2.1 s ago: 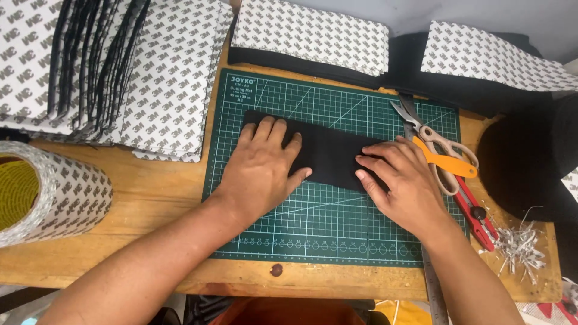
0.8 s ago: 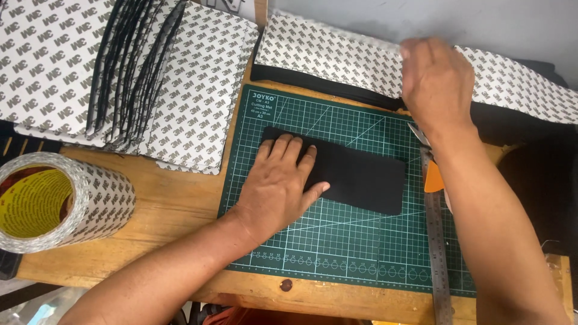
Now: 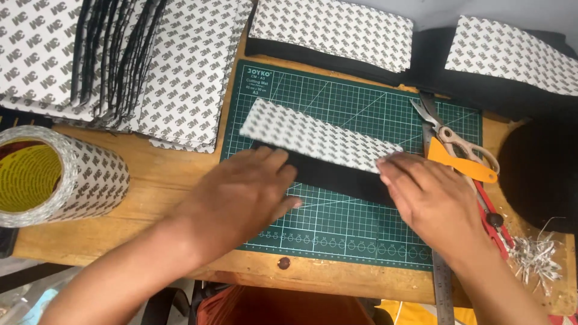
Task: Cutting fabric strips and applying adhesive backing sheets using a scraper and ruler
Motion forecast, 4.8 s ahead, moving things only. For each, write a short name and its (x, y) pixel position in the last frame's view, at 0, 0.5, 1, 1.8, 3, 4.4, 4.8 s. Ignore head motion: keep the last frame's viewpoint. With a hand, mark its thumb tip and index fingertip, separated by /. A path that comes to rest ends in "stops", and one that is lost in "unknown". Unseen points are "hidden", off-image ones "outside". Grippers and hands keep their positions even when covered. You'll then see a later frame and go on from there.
white 3M-printed adhesive sheet: (321, 136) (333, 146) (332, 141) (327, 143) (367, 134) (333, 111) (346, 111)
left hand: (299, 207)/(279, 190) (283, 182)/(284, 137) (301, 196)/(289, 186) (298, 166)/(301, 131) (276, 129)/(283, 124) (301, 143)/(301, 167) (281, 129)/(274, 135)
right hand: (384, 176)/(380, 164) (379, 193)/(378, 175) (381, 194)/(379, 176) (391, 202)/(395, 200) (460, 157)/(473, 135) (427, 155)/(435, 135) (433, 151)/(445, 134)

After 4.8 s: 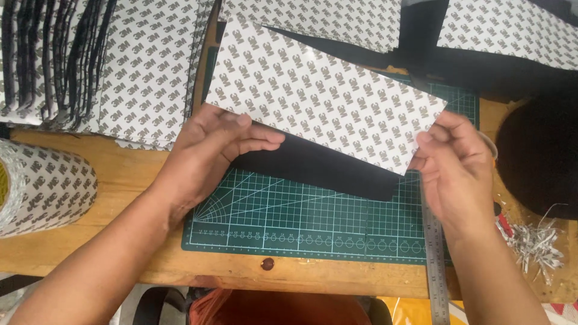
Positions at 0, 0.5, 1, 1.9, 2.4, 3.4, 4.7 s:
white 3M-printed adhesive sheet: (321, 97) (316, 108) (286, 204) (289, 229) (279, 209) (308, 173) (279, 167)
left hand: (248, 121)/(241, 128) (233, 108)/(231, 115) (270, 134)/(286, 141) (317, 197)/(332, 160) (292, 176)/(319, 174) (304, 159)/(292, 108) (364, 205)/(337, 192)
right hand: (422, 136)/(434, 117) (455, 140)/(429, 138) (375, 175)/(369, 146) (368, 179)/(381, 168) (375, 172)/(375, 148) (394, 156)/(383, 137) (368, 185)/(357, 165)

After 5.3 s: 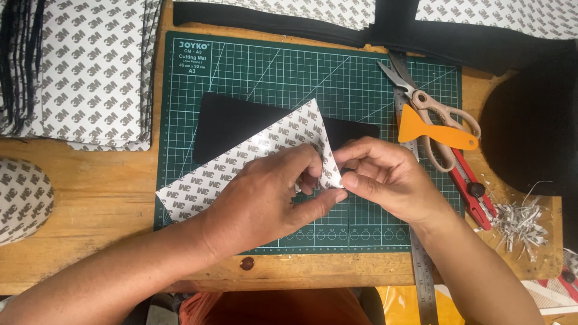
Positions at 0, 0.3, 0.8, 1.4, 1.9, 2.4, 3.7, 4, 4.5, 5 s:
white 3M-printed adhesive sheet: (250, 157) (250, 157) (251, 158) (250, 157) (249, 157) (249, 157) (248, 159) (247, 160) (216, 163) (223, 158)
left hand: (337, 199)/(314, 186) (336, 200)/(322, 185) (332, 200)/(318, 190) (325, 198)/(316, 195) (321, 200)/(312, 195) (322, 199)/(314, 196) (318, 199)/(319, 195) (321, 205)/(320, 199) (319, 159)/(302, 154) (311, 184)/(312, 164)
right hand: (345, 181)/(334, 159) (343, 184)/(334, 171) (339, 185)/(336, 175) (339, 184)/(338, 176) (339, 187)/(337, 178) (339, 188)/(335, 180) (334, 189)/(334, 182) (341, 180)/(337, 178) (345, 172)/(347, 170) (336, 169)/(334, 142)

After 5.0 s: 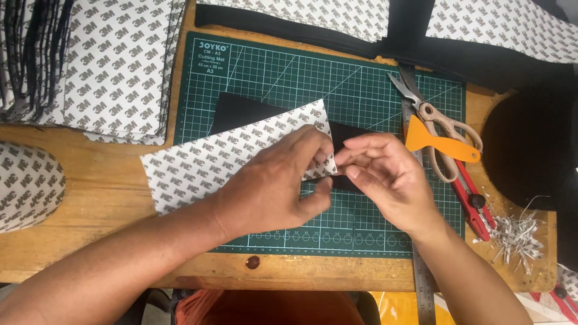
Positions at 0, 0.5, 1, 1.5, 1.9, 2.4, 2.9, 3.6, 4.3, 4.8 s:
left hand: (324, 185)/(326, 165) (337, 187)/(335, 165) (335, 183)/(333, 172) (335, 185)/(334, 173) (334, 184)/(334, 172) (335, 182)/(335, 172) (335, 182)/(333, 173) (336, 183)/(333, 171) (337, 181)/(334, 172) (337, 186)/(333, 174)
right hand: (347, 173)/(347, 146) (350, 176)/(352, 155) (349, 176)/(349, 160) (347, 177)/(346, 160) stops

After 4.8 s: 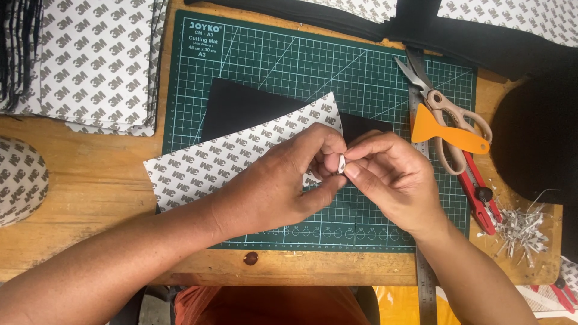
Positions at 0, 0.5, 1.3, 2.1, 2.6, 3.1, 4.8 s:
white 3M-printed adhesive sheet: (244, 155) (244, 156) (243, 156) (245, 155) (243, 155) (244, 154) (267, 64)
left hand: (340, 182)/(337, 168) (337, 172)/(339, 165) (336, 168)/(342, 157) (338, 163)/(344, 149) (336, 163)/(343, 149) (337, 162)/(345, 145) outside
right hand: (348, 173)/(349, 157) (348, 172)/(350, 156) (355, 167)/(362, 148) (351, 166)/(363, 152) (361, 161)/(359, 145) (359, 157)/(356, 150) unknown

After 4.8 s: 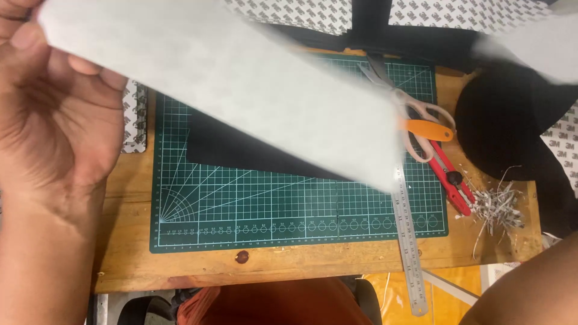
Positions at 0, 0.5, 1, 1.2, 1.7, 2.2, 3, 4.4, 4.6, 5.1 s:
white 3M-printed adhesive sheet: (235, 79) (167, 82) (182, 84) (197, 82) (213, 79) (292, 115) (317, 105) (306, 109) (309, 109) (300, 129)
left hand: (44, 35)/outside (4, 87)/(20, 34) (23, 57)/outside (36, 54)/outside (1, 45)/outside (83, 93)/(100, 74) (138, 102)/(123, 90) (188, 108)/(181, 90) (195, 109)/(189, 94) (197, 127)/(193, 115)

